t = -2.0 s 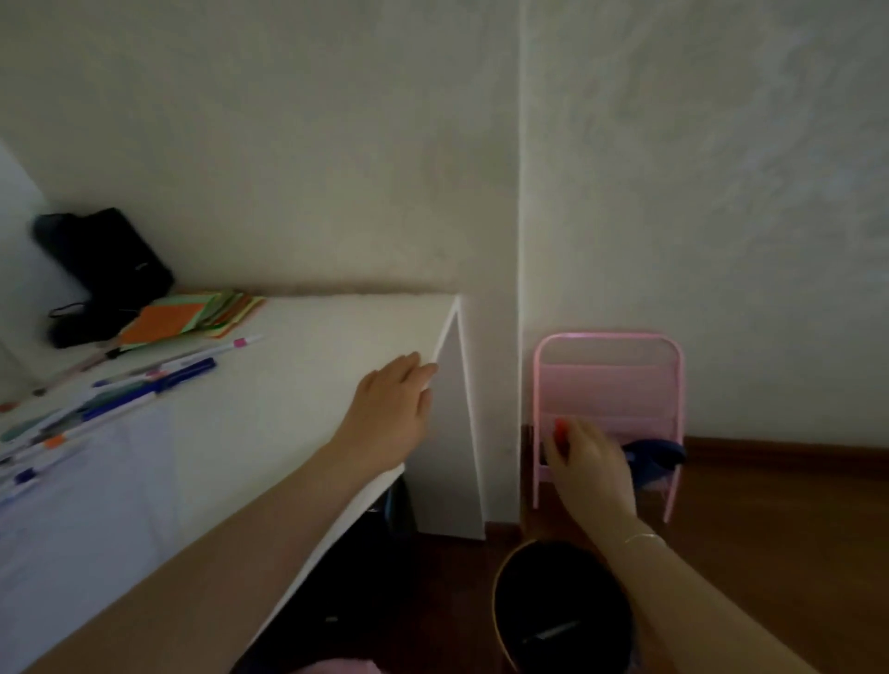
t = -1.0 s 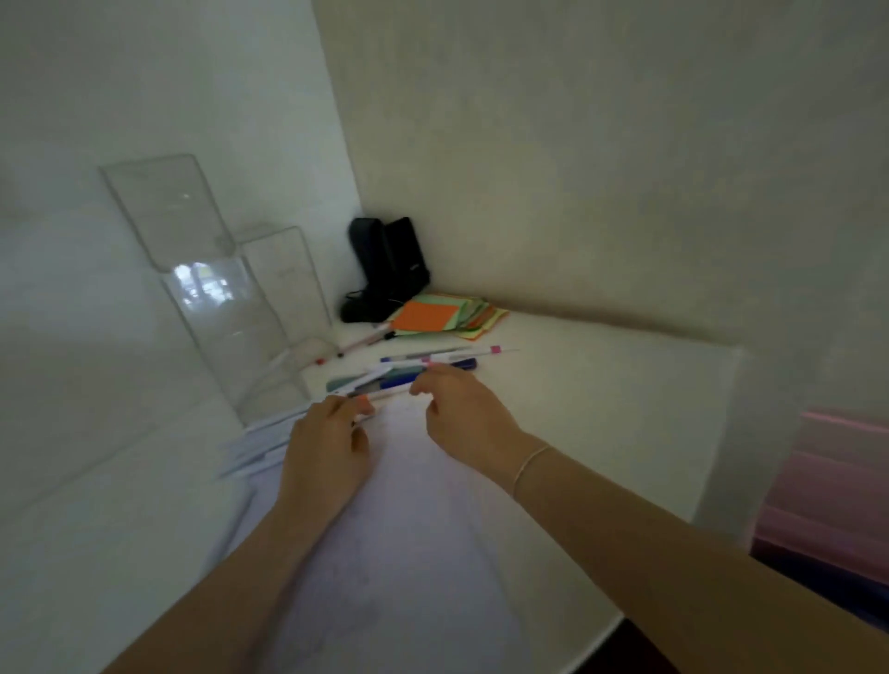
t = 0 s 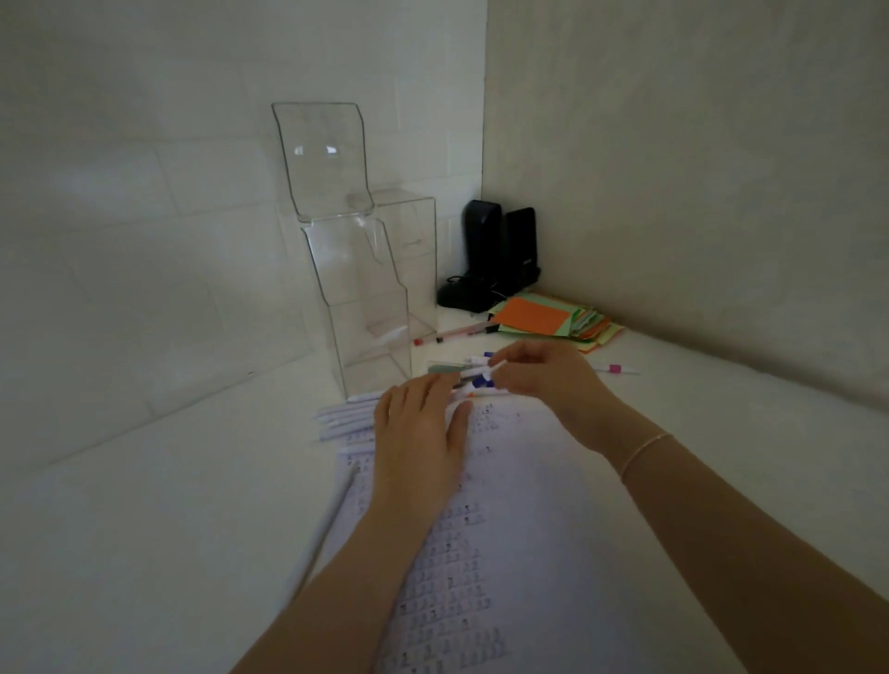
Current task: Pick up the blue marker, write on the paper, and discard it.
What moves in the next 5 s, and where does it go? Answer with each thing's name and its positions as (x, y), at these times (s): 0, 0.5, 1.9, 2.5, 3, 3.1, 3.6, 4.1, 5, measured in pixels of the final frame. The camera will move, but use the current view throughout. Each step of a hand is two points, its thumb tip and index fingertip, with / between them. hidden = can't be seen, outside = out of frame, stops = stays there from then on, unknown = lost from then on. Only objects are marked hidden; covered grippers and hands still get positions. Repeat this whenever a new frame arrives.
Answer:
white marker with blue band: (475, 379) (463, 401) (506, 407) (540, 418) (527, 424) (528, 423) (528, 423) (551, 419) (494, 423)
left hand: (464, 399)/(458, 376) (469, 399)/(464, 393) (500, 417)/(509, 387) (476, 426)/(454, 437) (478, 434)/(451, 447) (478, 434)/(451, 447) (479, 435)/(452, 445) (477, 439)/(470, 414) (469, 441)/(473, 418)
right hand: (492, 372)/(486, 366) (462, 380)/(444, 384) (481, 378)/(490, 391) (502, 413)/(508, 431) (508, 429)/(515, 445) (508, 424)/(518, 443) (506, 425)/(517, 444) (501, 401)/(516, 429) (491, 392)/(476, 414)

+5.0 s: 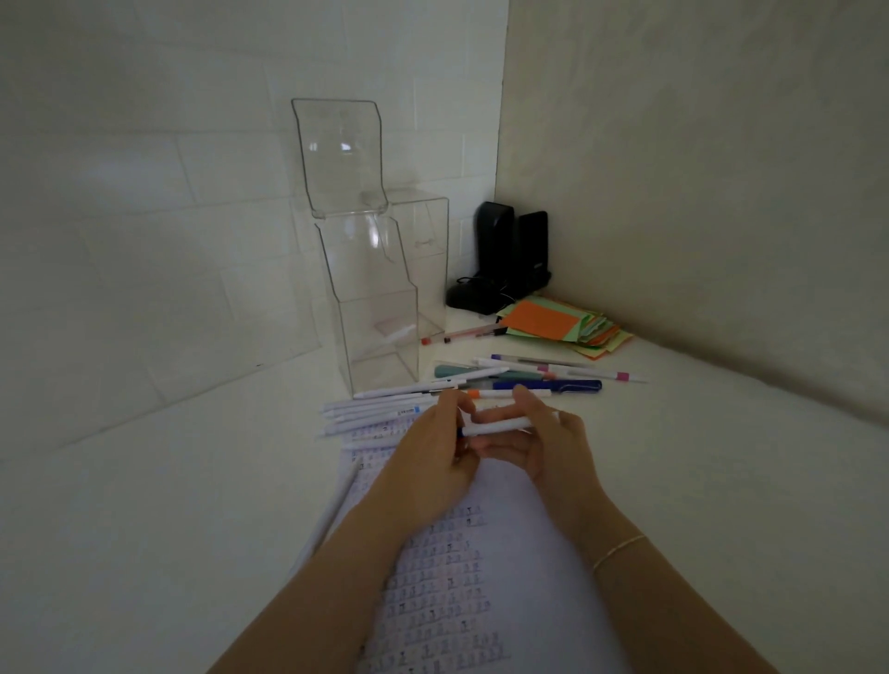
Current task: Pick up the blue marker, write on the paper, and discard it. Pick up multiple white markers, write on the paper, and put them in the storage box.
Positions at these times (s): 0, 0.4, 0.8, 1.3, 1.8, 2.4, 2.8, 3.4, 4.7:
white marker with blue band: (500, 425) (495, 422) (718, 432) outside outside hidden hidden hidden hidden
white marker with light blue label: (379, 443) (379, 443) hidden hidden hidden hidden (476, 443) (500, 393) (546, 413)
left hand: (474, 442)/(479, 419) (481, 434)/(480, 404) (580, 447)/(584, 399) outside outside (443, 456)/(448, 446) (458, 449)/(462, 448) (465, 422)/(473, 398) (451, 440)/(457, 417)
right hand: (498, 394)/(483, 415) (495, 390)/(469, 425) (699, 398)/(694, 424) outside outside (571, 422)/(542, 400) (482, 440)/(472, 423) (537, 358)/(530, 371) (501, 394)/(502, 405)

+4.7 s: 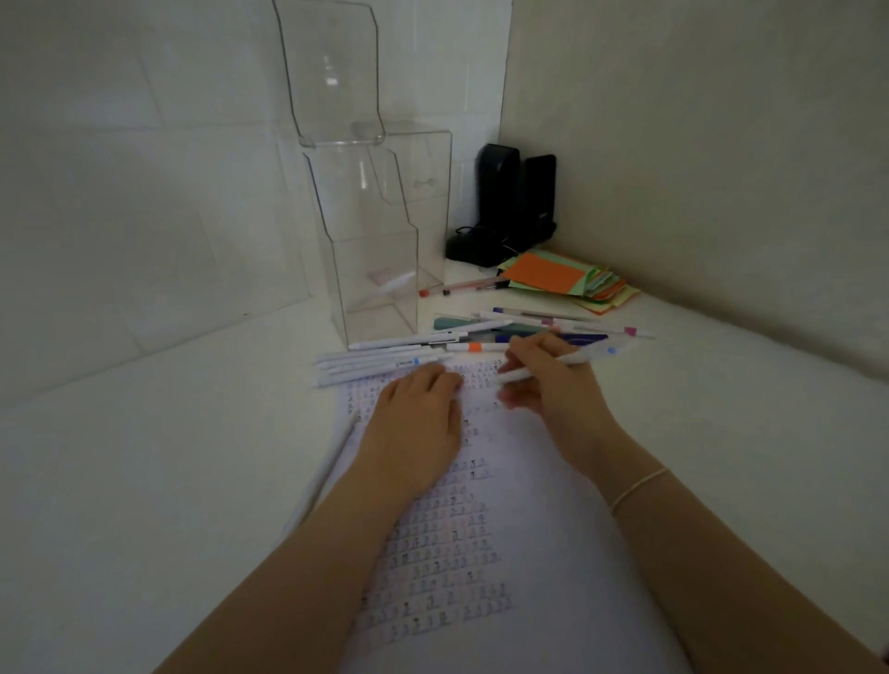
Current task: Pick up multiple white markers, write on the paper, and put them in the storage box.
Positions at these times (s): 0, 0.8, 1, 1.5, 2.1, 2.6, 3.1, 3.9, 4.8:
white marker with light blue label: (558, 363) (552, 373) (553, 372) (547, 374) (561, 376) (543, 363) (424, 122) (381, 282) (381, 282)
white marker with light blue label: (385, 370) (385, 370) (385, 370) (385, 370) (385, 370) (385, 370) hidden hidden (464, 323)
left hand: (452, 393)/(458, 371) (450, 394)/(458, 372) (451, 395)/(459, 374) (451, 394)/(459, 372) (497, 397)/(499, 387) (485, 393)/(481, 395) (423, 381)/(418, 345) (428, 398)/(435, 387) (445, 353)/(442, 373)
right hand: (508, 344)/(508, 357) (516, 380)/(524, 400) (517, 382)/(520, 401) (515, 381)/(520, 400) (507, 345)/(505, 380) (581, 316)/(553, 352) (434, 68)/(461, 50) (449, 328)/(438, 330) (486, 271)/(474, 286)

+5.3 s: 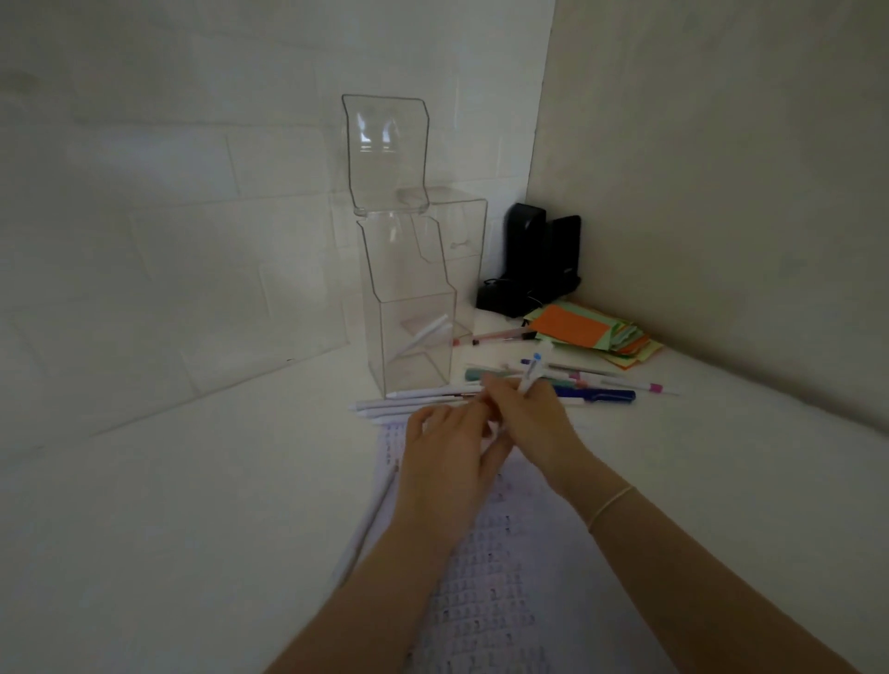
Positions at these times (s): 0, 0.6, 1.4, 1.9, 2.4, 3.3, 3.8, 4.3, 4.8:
white marker with light blue label: (514, 396) (601, 428) (585, 432) (586, 432) (584, 403) (558, 410) (433, 259) (416, 344) (416, 344)
white marker with light blue label: hidden (418, 417) (418, 417) (418, 417) (418, 417) (418, 417) (418, 417) (418, 417) (464, 413)
left hand: (507, 423)/(498, 421) (489, 444)/(486, 436) (488, 446)/(484, 435) (490, 446)/(485, 436) (517, 434)/(511, 423) (511, 444)/(503, 452) (478, 433)/(481, 432) (475, 436)/(478, 432) (470, 440)/(470, 418)
right hand: (483, 374)/(474, 407) (542, 431)/(555, 453) (542, 444)/(550, 462) (539, 446)/(551, 465) (528, 384)/(530, 406) (599, 368)/(566, 410) (425, 234)/(436, 220) (459, 297)/(452, 301) (469, 412)/(467, 396)

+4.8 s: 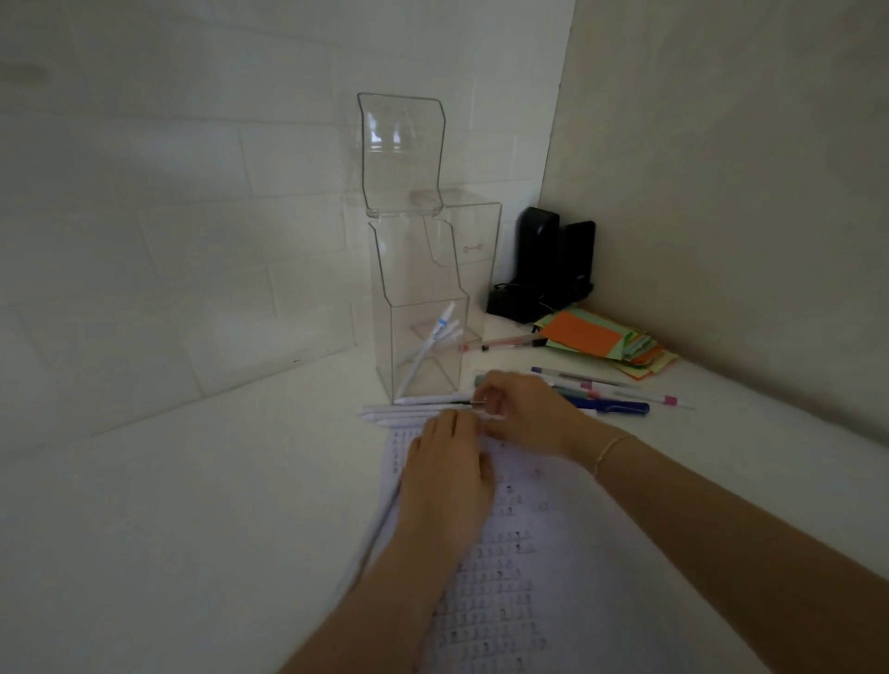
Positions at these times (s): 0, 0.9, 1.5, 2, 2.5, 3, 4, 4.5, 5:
white marker with light blue label: (472, 421) (524, 382) (622, 449) (610, 447) (607, 444) (601, 442) (567, 414) (556, 417) (440, 259)
left hand: (479, 450)/(479, 428) (494, 421)/(494, 421) (507, 458)/(510, 448) (511, 461)/(510, 443) (511, 461)/(512, 443) (511, 463)/(510, 447) (519, 445)/(511, 455) (517, 443)/(508, 452) (495, 447)/(492, 437)
right hand: (478, 421)/(476, 404) (528, 324)/(528, 342) (550, 444)/(562, 463) (551, 461)/(566, 482) (558, 460)/(569, 482) (558, 462)/(570, 480) (612, 373)/(574, 415) (589, 373)/(560, 405) (432, 230)/(437, 238)

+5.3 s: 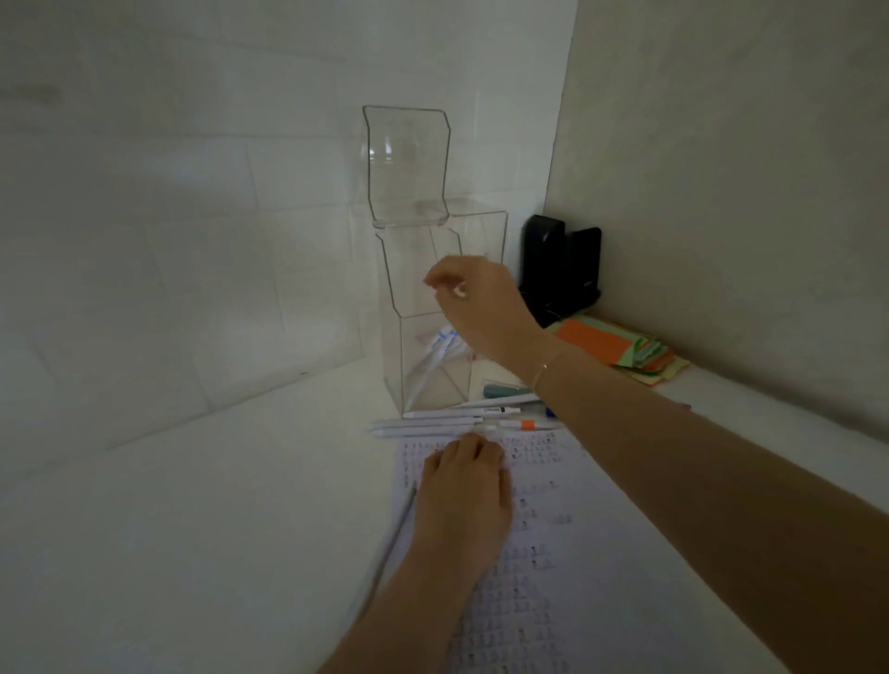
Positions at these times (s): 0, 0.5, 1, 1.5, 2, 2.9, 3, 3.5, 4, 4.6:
plain white marker: (428, 432) (438, 431) (507, 404) (543, 402) (668, 461) (629, 453) (632, 452) (633, 454) (635, 454) (602, 427)
left hand: (505, 463)/(502, 464) (491, 454)/(490, 451) (490, 432)/(484, 408) (529, 444)/(521, 420) (527, 477)/(534, 458) (528, 480)/(531, 462) (529, 479)/(531, 463) (527, 480)/(532, 459) (527, 481)/(532, 465) (553, 477)/(543, 476)
right hand: (445, 286)/(429, 291) (480, 430)/(482, 424) (528, 361)/(520, 376) (559, 334)/(546, 369) (577, 449)/(586, 452) (574, 470)/(587, 487) (575, 470)/(592, 486) (573, 470)/(587, 488) (571, 467)/(590, 485) (578, 387)/(576, 426)

